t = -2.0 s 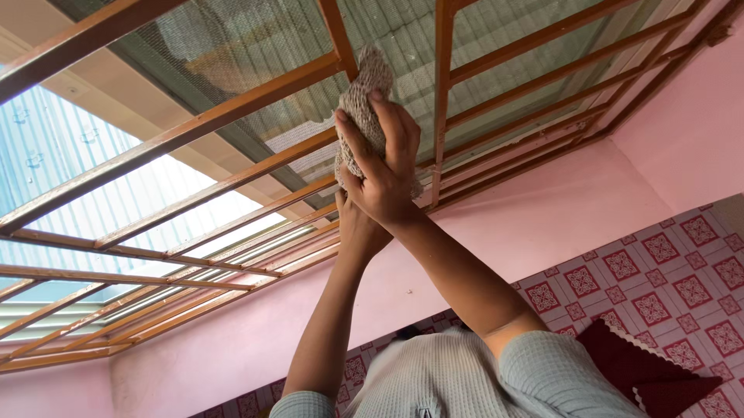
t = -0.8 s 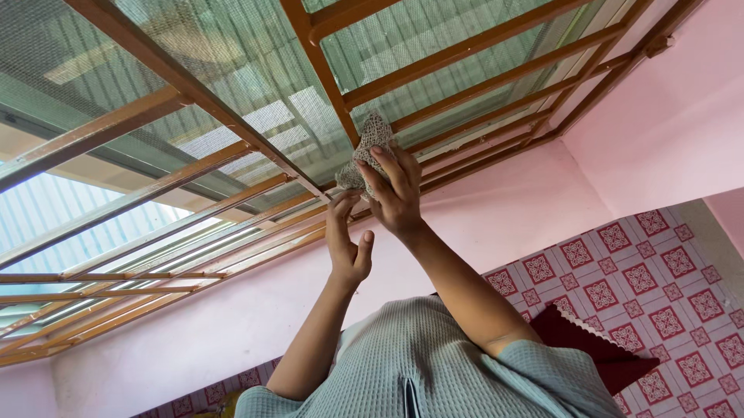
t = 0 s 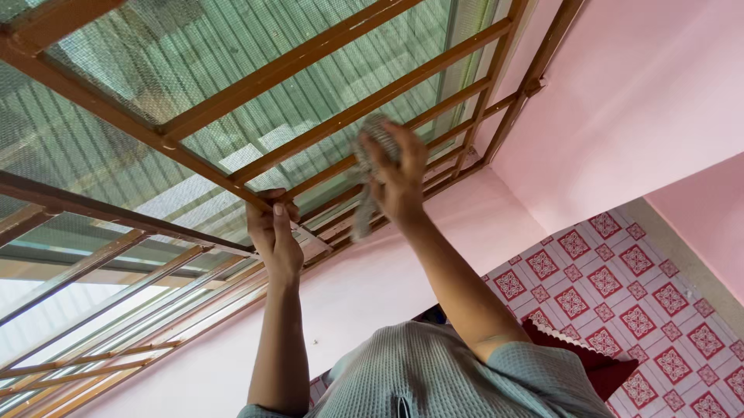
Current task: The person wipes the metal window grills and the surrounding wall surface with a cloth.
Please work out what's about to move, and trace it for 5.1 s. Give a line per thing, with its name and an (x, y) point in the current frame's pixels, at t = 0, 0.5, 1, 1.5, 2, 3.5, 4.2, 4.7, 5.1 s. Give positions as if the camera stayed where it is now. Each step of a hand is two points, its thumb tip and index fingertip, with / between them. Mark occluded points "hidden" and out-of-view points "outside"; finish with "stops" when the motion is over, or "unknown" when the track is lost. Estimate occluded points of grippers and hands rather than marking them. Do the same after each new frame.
grey knitted cloth: (374, 157) (407, 127) (342, 135) (495, 44) (327, 150) (338, 228) (316, 238) (324, 241) (362, 236)
left hand: (276, 203)/(281, 195) (297, 172)/(299, 150) (265, 170)/(287, 165) (264, 157)/(282, 164) (280, 164)/(283, 154) (313, 258)/(287, 210) (320, 257)/(295, 212) (318, 243)/(294, 210) (317, 241)/(293, 209)
right hand: (362, 158)/(366, 138) (385, 140)/(394, 115) (318, 154)/(314, 142) (484, 54)/(526, 23) (338, 174)/(335, 156) (328, 235)/(353, 213) (314, 263)/(340, 214) (310, 250)/(335, 231) (372, 242)/(386, 229)

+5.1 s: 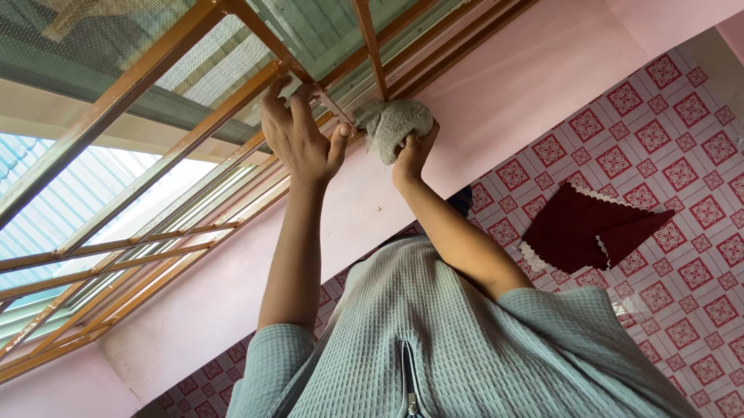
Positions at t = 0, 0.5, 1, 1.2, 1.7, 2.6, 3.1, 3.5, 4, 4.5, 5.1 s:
grey knitted cloth: (395, 124) (408, 109) (387, 85) (388, 94) (448, 59) (507, 1) outside (401, 31) outside outside outside
left hand: (344, 120)/(310, 84) (376, 167)/(371, 146) (347, 117)/(350, 93) (347, 111)/(361, 88) (378, 86)/(385, 72) (369, 73)/(375, 75) (400, 94)/(366, 78) (392, 48)/(340, 32) (399, 53)/(349, 45) (480, 80)/(436, 60) (501, 67)/(458, 10)
right hand: (408, 130)/(424, 114) (416, 94)/(432, 84) (362, 121)/(380, 88) (379, 131)/(377, 98) (403, 112)/(421, 48) (466, 59)/(475, 1) (486, 43)/outside (398, 76)/(382, 32) outside outside (502, 29)/outside

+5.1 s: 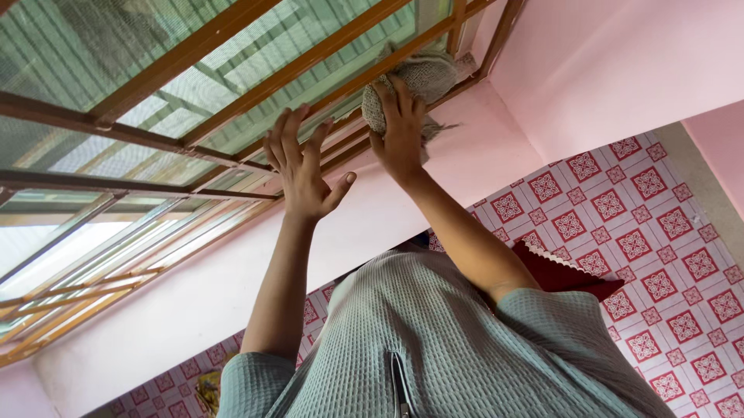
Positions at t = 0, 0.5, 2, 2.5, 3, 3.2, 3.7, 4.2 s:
grey knitted cloth: (407, 91) (418, 96) (326, 165) (401, 116) (472, 83) (446, 85) (394, 198) (440, 203)
left hand: (354, 170)/(321, 120) (319, 205)/(313, 192) (328, 205)/(328, 201) (330, 204)/(332, 201) (333, 206)/(336, 203) (350, 207)/(351, 204) (388, 179)/(384, 155) (410, 196)/(413, 187)
right hand: (379, 126)/(379, 81) (392, 129)/(408, 96) (336, 180)/(327, 164) (402, 138)/(404, 111) (473, 91)/(507, 78) (440, 98)/(477, 74) (414, 183)/(399, 173) (464, 177)/(463, 160)

